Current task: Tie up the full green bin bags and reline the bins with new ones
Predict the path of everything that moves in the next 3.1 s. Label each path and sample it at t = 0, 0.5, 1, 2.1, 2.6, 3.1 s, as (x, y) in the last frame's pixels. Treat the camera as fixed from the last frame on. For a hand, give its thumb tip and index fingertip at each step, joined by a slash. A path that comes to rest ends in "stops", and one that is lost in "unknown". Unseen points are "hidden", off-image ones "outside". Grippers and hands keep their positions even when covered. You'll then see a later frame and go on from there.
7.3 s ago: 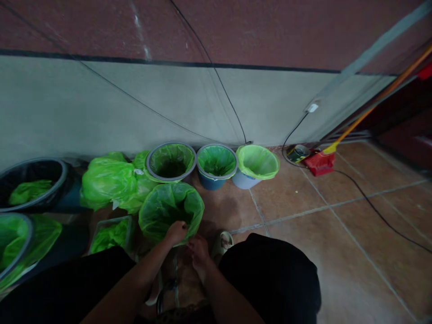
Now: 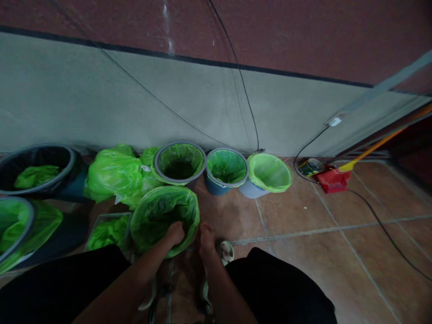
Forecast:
green bin bag: (165, 220) (165, 220) (169, 221) (168, 223) (166, 223) (178, 223)
dark round bin: (165, 224) (165, 224) (168, 226) (169, 226) (166, 227) (179, 226)
right hand: (200, 222)/(199, 225) (194, 219)/(193, 213) (210, 219)/(197, 221) (210, 214)/(211, 213) (197, 210)/(196, 206) (205, 216)/(215, 210)

